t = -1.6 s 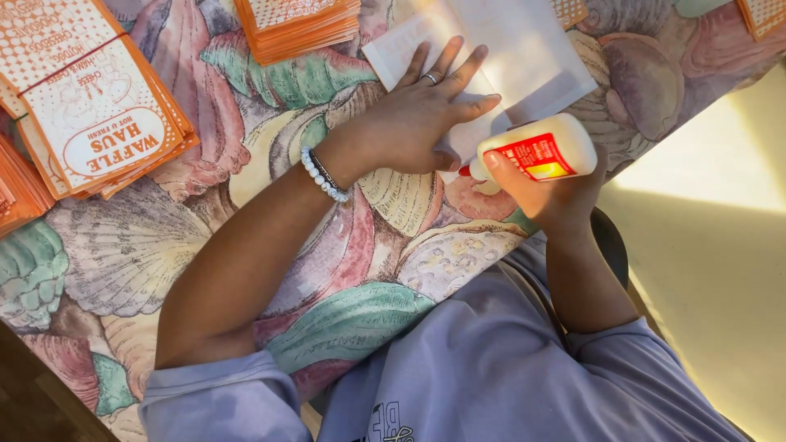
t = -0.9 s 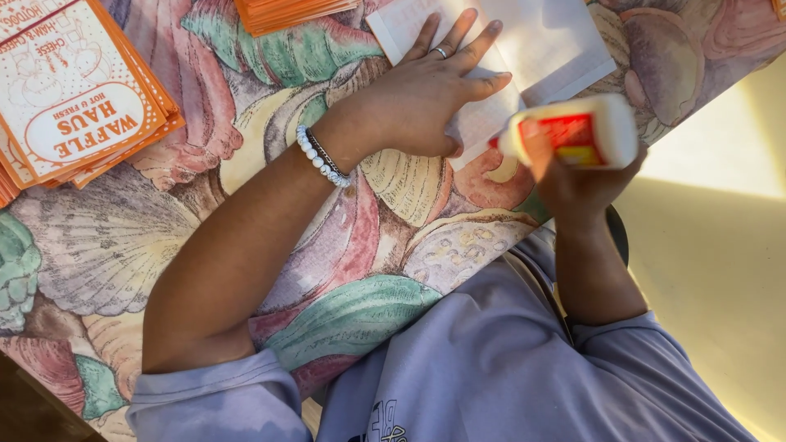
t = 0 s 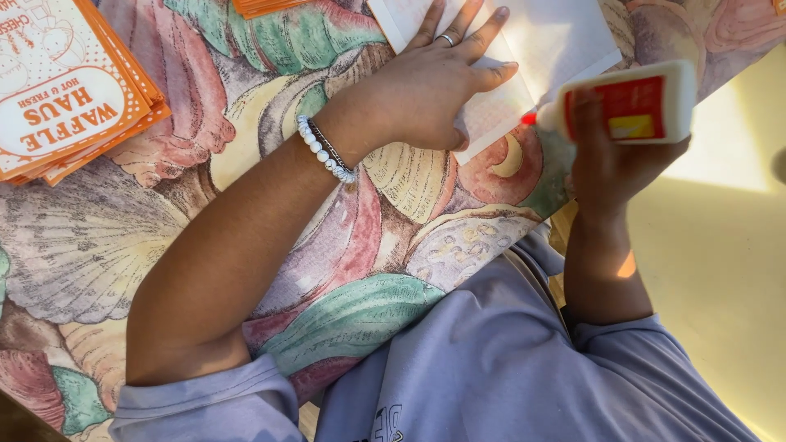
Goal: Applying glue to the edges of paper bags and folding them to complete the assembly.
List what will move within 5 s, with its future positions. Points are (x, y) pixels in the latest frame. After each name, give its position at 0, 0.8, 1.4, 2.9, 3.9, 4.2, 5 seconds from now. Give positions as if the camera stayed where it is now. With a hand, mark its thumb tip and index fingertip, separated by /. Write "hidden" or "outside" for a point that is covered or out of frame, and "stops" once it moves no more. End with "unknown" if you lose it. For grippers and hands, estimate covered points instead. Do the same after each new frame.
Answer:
white glue bottle with red label: (620, 107) (637, 90) (644, 87) (581, 176) (634, 149) (609, 160) (611, 162)
orange and white Waffle Haus paper bag: (504, 47) (506, 41) (504, 41) (489, 76) stops
left hand: (457, 147)/(513, 64) (453, 142)/(511, 62) (451, 144)/(509, 64) (479, 176)/(506, 121) stops
right hand: (575, 95)/(643, 109) (601, 74)/(635, 82) (605, 74)/(635, 88) (515, 171)/(562, 161) (583, 131)/(617, 148) (564, 144)/(599, 140) (567, 146)/(594, 145)

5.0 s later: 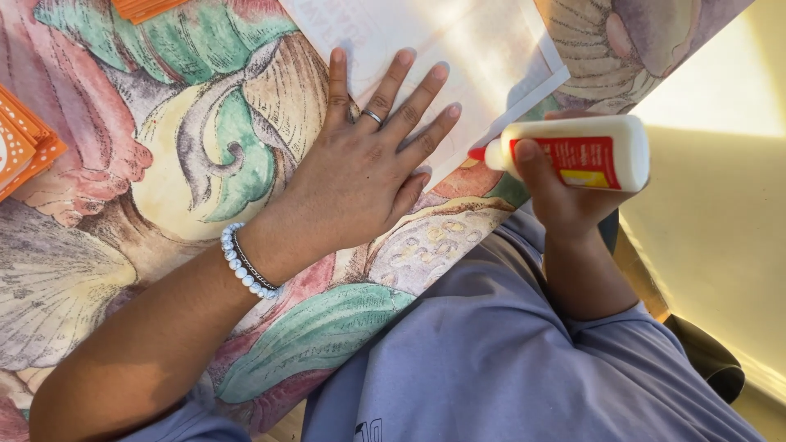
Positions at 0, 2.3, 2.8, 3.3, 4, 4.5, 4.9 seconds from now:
white glue bottle with red label: (570, 153) outside stops
orange and white Waffle Haus paper bag: (430, 55) (431, 18) (421, 51) (481, 31) (502, 149) (634, 80) (620, 61)
left hand: (431, 176)/(460, 108) outside outside outside (527, 43)/(487, 91) (574, 42)/(541, 37) (593, 3)/outside
right hand: (535, 125)/(566, 121) outside outside outside (600, 92)/(611, 95) outside (668, 12)/outside

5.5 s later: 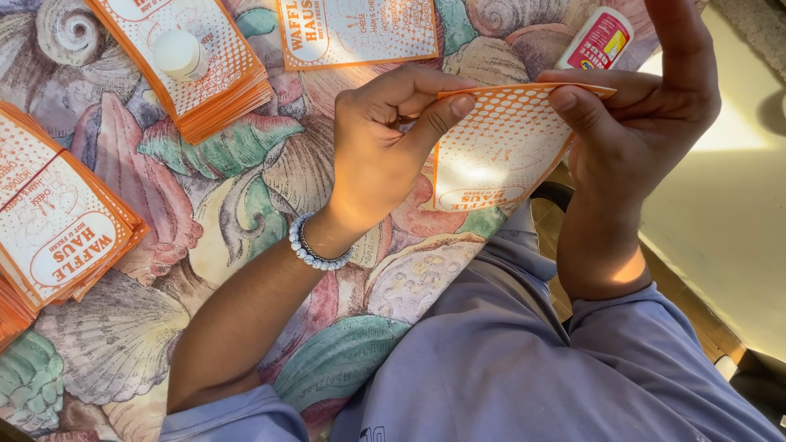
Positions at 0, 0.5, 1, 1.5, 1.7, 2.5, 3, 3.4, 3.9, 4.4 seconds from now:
orange and white Waffle Haus paper bag: (504, 145) (485, 136) (448, 133) (441, 132) (439, 147) (478, 116) (484, 117) (484, 117) (467, 174) (458, 197)
left hand: (467, 102)/(467, 89) (451, 84)/(457, 70) (432, 63)/(431, 54) (384, 34)/(379, 15) (440, 99)/(435, 58) (423, 79)/(422, 68) (423, 82)/(423, 73) (421, 83)/(420, 80) (411, 152)/(413, 135) (419, 230)/(448, 190)
right hand: (555, 86)/outside (538, 71)/outside (456, 55)/(466, 57) (461, 107)/(468, 12) (459, 121)/(457, 8) (537, 95)/outside (549, 88)/(635, 5) (543, 82)/(616, 2) (511, 125)/(519, 102) (495, 163)/(475, 157)

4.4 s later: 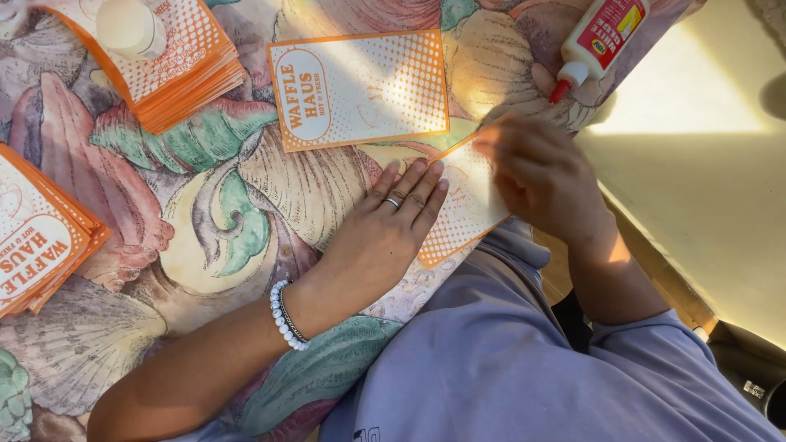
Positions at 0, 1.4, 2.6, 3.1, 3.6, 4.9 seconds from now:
orange and white Waffle Haus paper bag: (461, 203) (461, 156) hidden hidden outside outside
orange and white Waffle Haus paper bag: (360, 90) (360, 90) (381, 83) (382, 86) (329, 77) (493, 74)
left hand: (414, 228)/(445, 184) (451, 155)/(437, 121) (450, 162)/(451, 112) (426, 139)/(444, 113) (423, 122)/(397, 43) (434, 105)/(400, 133)
right hand: (497, 158)/(475, 151) (518, 171)/(532, 76) (578, 31)/(593, 37) outside (473, 18)/outside (559, 34)/(568, 91)

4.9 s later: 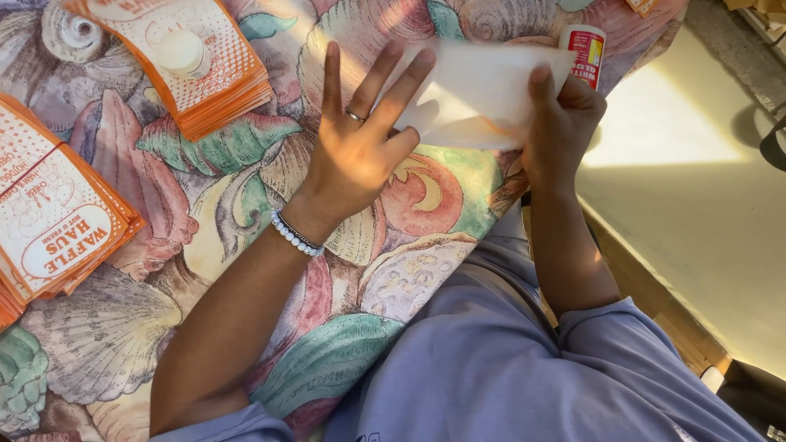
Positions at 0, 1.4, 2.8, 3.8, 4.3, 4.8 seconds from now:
white glue bottle with red label: (583, 56) hidden (496, 148) (525, 115) (518, 116) (511, 131)
orange and white Waffle Haus paper bag: (479, 96) (449, 85) (459, 93) stops
left hand: (429, 119)/(400, 142) (455, 151)/(465, 85) (428, 183)/(459, 114) stops

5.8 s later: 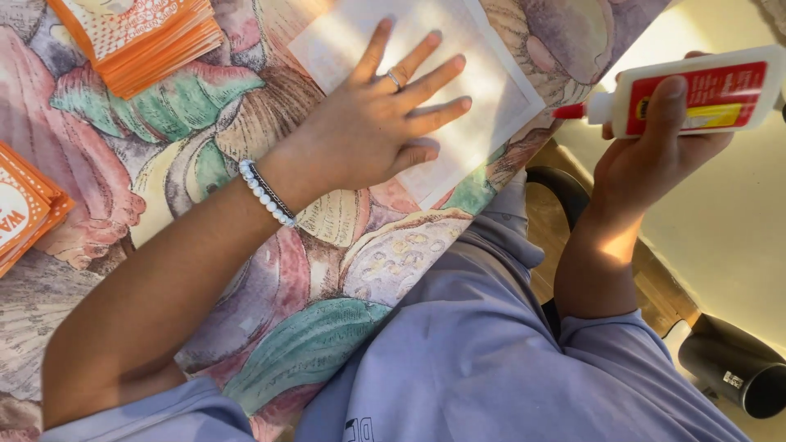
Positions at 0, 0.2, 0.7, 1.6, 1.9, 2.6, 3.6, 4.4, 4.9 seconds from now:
white glue bottle with red label: (688, 96) (570, 145) (523, 155) (566, 113) (546, 136) (559, 112) (624, 45) (619, 48) outside
orange and white Waffle Haus paper bag: (418, 86) (403, 73) (402, 72) (399, 76) (400, 75) (396, 71) (395, 70) (396, 69) (400, 65)
left hand: (441, 148)/(464, 101) (441, 127)/(452, 76) (428, 165)/(454, 112) (423, 175)/(453, 111) (423, 177)/(452, 113) (422, 176)/(453, 112) (422, 174)/(453, 110) (421, 176)/(452, 110) (423, 162)/(447, 114)
right hand: (667, 85)/(694, 68) (553, 134)/(576, 114) (494, 148)/(518, 131) (533, 105)/(560, 91) (515, 122)/(540, 108) (534, 98)/(559, 84) (593, 31)/(609, 45) (601, 24)/(617, 20) outside

